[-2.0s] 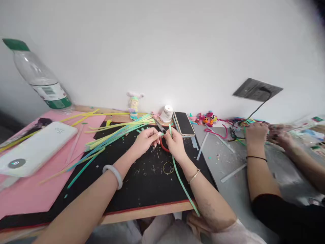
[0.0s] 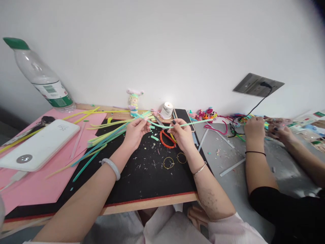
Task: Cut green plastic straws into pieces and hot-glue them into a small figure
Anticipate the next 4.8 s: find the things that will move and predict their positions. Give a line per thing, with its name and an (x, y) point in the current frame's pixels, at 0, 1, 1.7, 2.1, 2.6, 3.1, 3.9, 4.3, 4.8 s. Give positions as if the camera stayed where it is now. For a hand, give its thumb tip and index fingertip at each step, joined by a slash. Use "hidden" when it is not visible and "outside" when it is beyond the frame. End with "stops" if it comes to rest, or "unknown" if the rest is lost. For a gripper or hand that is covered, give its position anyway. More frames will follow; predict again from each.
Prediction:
long green pipe cleaner: (170, 127) (199, 133) (173, 123) (160, 122) (168, 121) (176, 122) (189, 121) (199, 120) (205, 121)
short green pipe cleaner piece: (151, 127) (156, 129) (161, 136) (163, 142) (164, 143) (164, 135) (152, 127) (154, 126) (160, 130)
left hand: (149, 119)/(148, 124) (157, 124)/(156, 129) (167, 141)/(160, 145) (167, 149)/(161, 152) (168, 150)/(162, 153) (163, 136)/(163, 139) (148, 128)/(153, 124) (152, 126)/(155, 127) (161, 131)/(163, 129)
right hand: (175, 123)/(175, 122) (164, 130)/(164, 135) (167, 129)/(170, 136) (162, 134)/(167, 142) (163, 136)/(169, 143) (169, 125)/(171, 135) (172, 124)/(174, 132) stops

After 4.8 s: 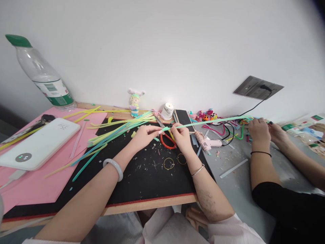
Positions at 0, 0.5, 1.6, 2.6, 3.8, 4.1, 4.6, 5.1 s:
long green pipe cleaner: (206, 122) (196, 119) (198, 119) (198, 121) (163, 99) (161, 99) (156, 94) (163, 106)
short green pipe cleaner piece: (161, 131) (164, 132) (166, 131) (162, 129) (149, 122) (143, 117) (139, 115) (149, 121)
left hand: (162, 131)/(164, 130) (162, 129)/(164, 131) (165, 133)/(165, 132) (160, 127)/(159, 127) (150, 122)/(152, 127) (144, 118)/(146, 125) (138, 115)/(140, 122) (148, 120)/(149, 128)
right hand: (171, 126)/(172, 132) (169, 127)/(171, 134) (171, 125)/(170, 134) (171, 125)/(169, 135) (172, 142)/(171, 134) (170, 139)/(173, 139) (162, 139)/(170, 141) (160, 139)/(168, 143)

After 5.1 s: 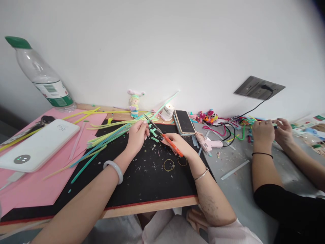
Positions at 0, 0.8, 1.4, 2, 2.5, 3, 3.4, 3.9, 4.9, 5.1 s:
long green pipe cleaner: (162, 107) (162, 113) (168, 120) (158, 116) (139, 123) (181, 139) (185, 135) stops
orange and yellow scissors: (164, 137) (163, 137) (167, 132) (168, 130) (168, 133) (167, 136) stops
short green pipe cleaner piece: (148, 122) (149, 122) hidden hidden (141, 143) (141, 143) (141, 143) (143, 143) (155, 129) (155, 128)
left hand: (147, 121)/(148, 129) (148, 123)/(148, 130) (150, 130)/(149, 130) (149, 123)/(150, 123) (129, 117)/(123, 119) (154, 128)/(148, 126) (148, 129)/(144, 133) (149, 141)/(145, 141) (157, 129)/(156, 127) (157, 127)/(155, 125)
right hand: (160, 140)/(168, 145) (161, 142)/(170, 147) (165, 135)/(172, 141) (166, 133)/(173, 139) (167, 136)/(172, 136) (162, 134)/(160, 130) (170, 127)/(168, 129) (171, 127)/(169, 129) (170, 128)/(166, 129) (170, 128)/(166, 130)

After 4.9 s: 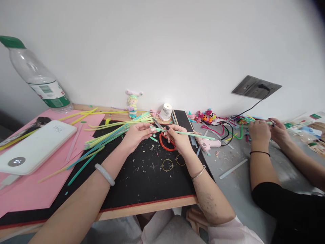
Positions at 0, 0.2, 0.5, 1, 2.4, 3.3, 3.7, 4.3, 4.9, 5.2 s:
long green pipe cleaner: (183, 133) (183, 133) (183, 133) (188, 136) (182, 137) (183, 136) (175, 124) (162, 127) (177, 125) (176, 124)
short green pipe cleaner piece: (153, 129) (153, 128) (154, 128) (157, 131) (150, 128) (150, 127) (157, 133) (161, 148) (163, 135) (162, 134)
left hand: (155, 129)/(154, 127) (155, 127)/(154, 126) (154, 127)/(153, 125) (159, 130)/(157, 128) (158, 127)/(159, 127) (157, 127)/(157, 132) (163, 137)/(158, 141) (167, 155)/(161, 157) (160, 137)/(151, 141) (161, 137)/(158, 141)
right hand: (168, 128)/(164, 129) (168, 128)/(164, 129) (167, 129)/(164, 131) (163, 131)/(163, 131) (162, 131)/(161, 129) (163, 131)/(164, 134) (165, 130)/(168, 137) (159, 143)/(166, 148) (169, 126)/(171, 136) (166, 128)/(169, 137)

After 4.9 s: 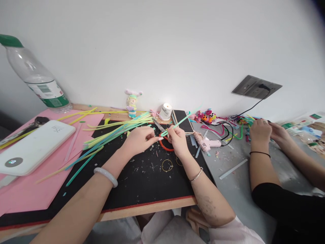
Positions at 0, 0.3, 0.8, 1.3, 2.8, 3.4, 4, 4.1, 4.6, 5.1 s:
long green pipe cleaner: (177, 125) (176, 124) (177, 125) (158, 112) (159, 110) (159, 106) (160, 111) (160, 111) (159, 113) (158, 121)
short green pipe cleaner piece: (162, 136) (162, 134) (161, 134) (150, 125) (148, 123) (148, 122) (148, 123) (148, 123) (147, 124) hidden
left hand: (159, 137)/(150, 141) (160, 137)/(158, 141) (160, 135)/(160, 139) (152, 125)/(151, 130) (149, 124)/(150, 127) (148, 123)/(149, 125) (149, 124)/(150, 127) (149, 125)/(150, 127) (148, 125)/(148, 128) (148, 131)/(149, 134)
right hand: (169, 126)/(171, 136) (166, 128)/(169, 137) (166, 127)/(167, 138) (167, 139)/(168, 130) (161, 139)/(171, 144) (160, 142)/(168, 144) (161, 140)/(169, 144) (161, 140)/(169, 144) (161, 139)/(171, 144) (163, 133)/(173, 139)

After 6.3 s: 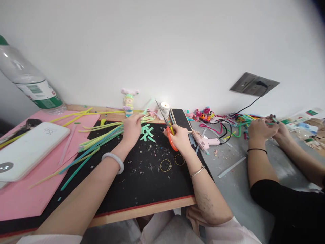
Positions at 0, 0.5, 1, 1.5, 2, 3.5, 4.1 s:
long green pipe cleaner: (146, 109) (152, 119) (172, 129) (172, 129) (173, 132) stops
orange and yellow scissors: (168, 127) (163, 134) stops
short green pipe cleaner piece: (144, 136) (144, 136) (145, 136) (141, 128) (150, 133) (148, 131) (147, 131)
left hand: (141, 118)/(146, 116) (142, 125)/(141, 122) (145, 135)/(144, 130) (146, 129)/(143, 130) (152, 134)/(148, 134) (151, 132)/(148, 127) (151, 131)/(147, 127)
right hand: (165, 130)/(172, 136) (162, 133)/(165, 130) (166, 127)/(167, 133) (167, 126)/(168, 131) (160, 131)/(161, 133) (156, 134)/(159, 136) (156, 133)/(158, 138)

